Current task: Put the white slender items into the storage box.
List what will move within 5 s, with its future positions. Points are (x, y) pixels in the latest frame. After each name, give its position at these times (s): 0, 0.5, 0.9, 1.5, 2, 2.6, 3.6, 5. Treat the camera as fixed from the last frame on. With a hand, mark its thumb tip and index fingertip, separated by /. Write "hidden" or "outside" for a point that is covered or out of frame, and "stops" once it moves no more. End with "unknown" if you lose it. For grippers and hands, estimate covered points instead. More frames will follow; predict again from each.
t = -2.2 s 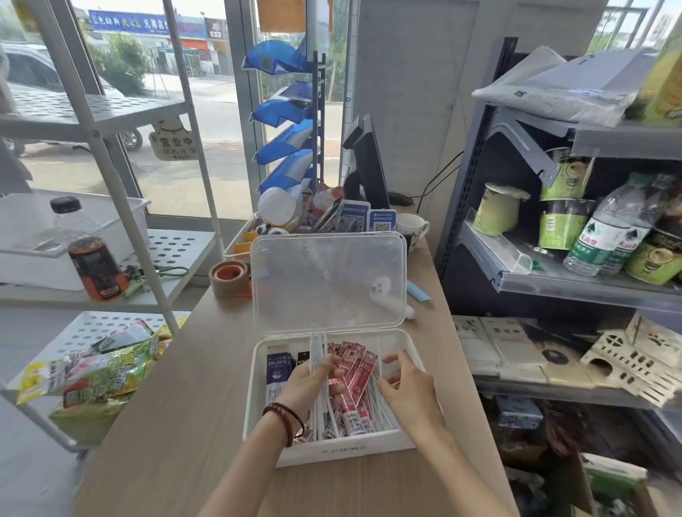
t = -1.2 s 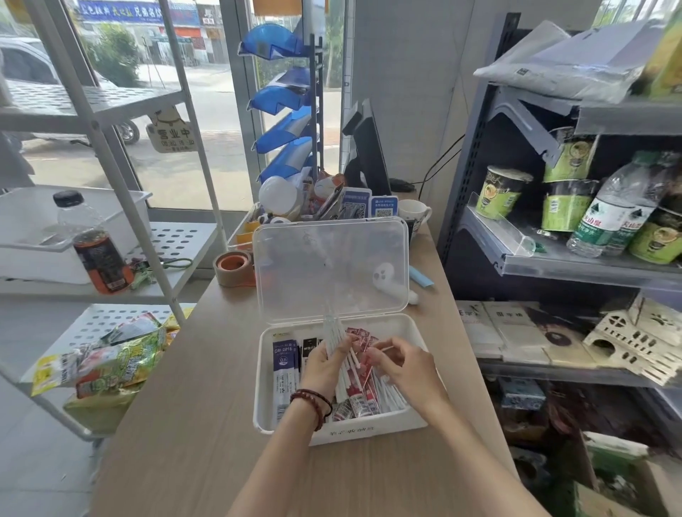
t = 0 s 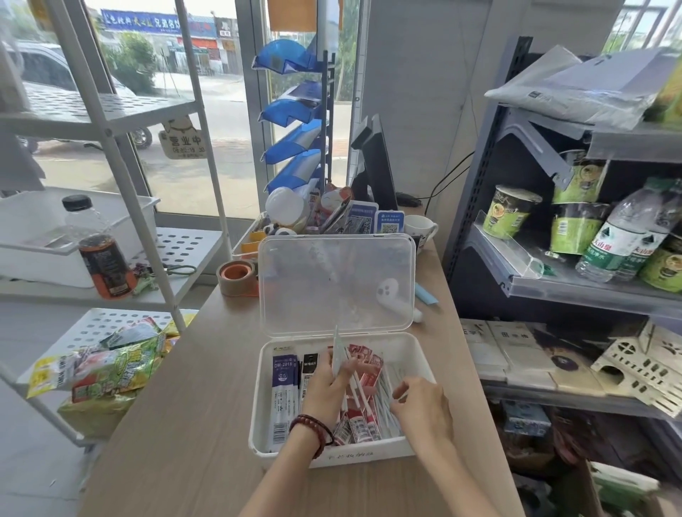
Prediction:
bunch of white slender pen refills: (339, 359) (336, 359) (343, 362) (342, 356) (332, 361) (346, 366) (322, 365) (327, 366)
left hand: (357, 356)/(369, 366) (353, 351)/(362, 354) (362, 359)/(369, 358) (361, 356)/(368, 357) (352, 357)/(361, 366) (370, 365)/(378, 363) (343, 352)/(345, 353) (339, 351)/(344, 375)
right hand: (400, 397)/(396, 392) (374, 378)/(378, 385) (364, 386)/(370, 379) (387, 380)/(386, 375) (391, 388)/(387, 386) (358, 393)/(369, 384) (393, 391)/(391, 382) (397, 399)/(387, 384)

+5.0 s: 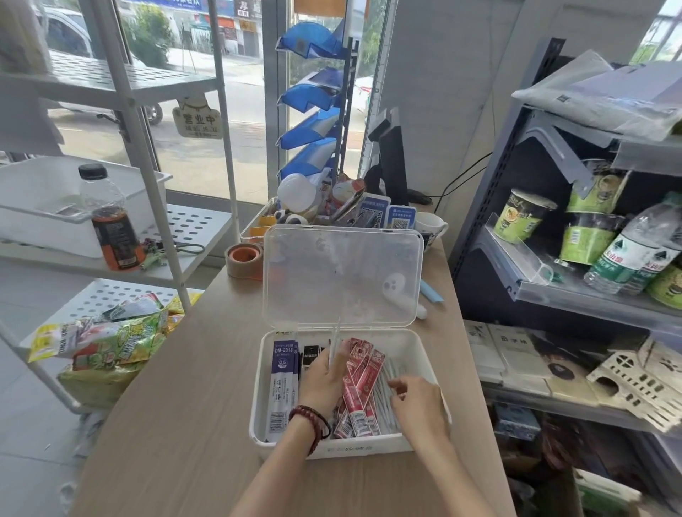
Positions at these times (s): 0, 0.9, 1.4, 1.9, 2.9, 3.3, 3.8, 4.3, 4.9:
left hand: (346, 340)/(349, 365) (342, 342)/(360, 350) (342, 347)/(354, 350) (341, 347)/(352, 351) (357, 351)/(370, 353) (354, 346)/(366, 350) (348, 344)/(366, 346) (343, 340)/(357, 340) (350, 350)/(356, 359)
right hand: (398, 392)/(389, 377) (346, 371)/(350, 362) (378, 376)/(378, 373) (399, 392)/(388, 385) (379, 378)/(379, 372) (408, 384)/(391, 375) (358, 374)/(365, 357) (383, 372)/(389, 364) (402, 388)/(399, 381)

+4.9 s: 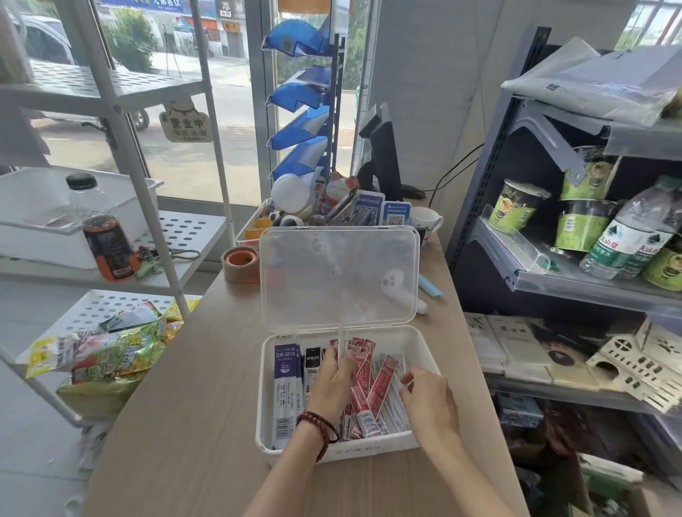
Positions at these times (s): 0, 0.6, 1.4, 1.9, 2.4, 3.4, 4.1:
left hand: (353, 349)/(359, 358) (351, 348)/(364, 354) (354, 346)/(370, 344) (348, 340)/(367, 350) (358, 351)/(366, 351) (360, 345)/(367, 346) (355, 341)/(356, 348)
right hand: (406, 384)/(403, 377) (370, 391)/(373, 362) (348, 366)/(353, 355) (401, 372)/(402, 370) (404, 383)/(398, 382) (363, 380)/(370, 367) (404, 386)/(395, 386)

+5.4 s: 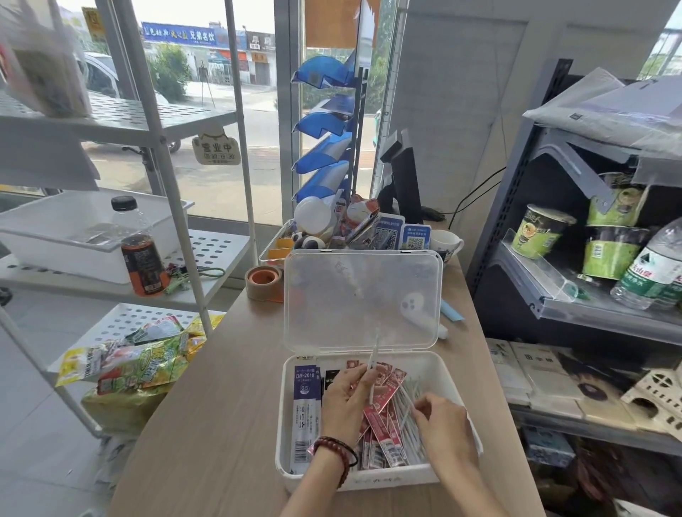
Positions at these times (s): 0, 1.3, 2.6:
left hand: (382, 368)/(386, 368) (384, 376)/(380, 373) (406, 398)/(403, 397)

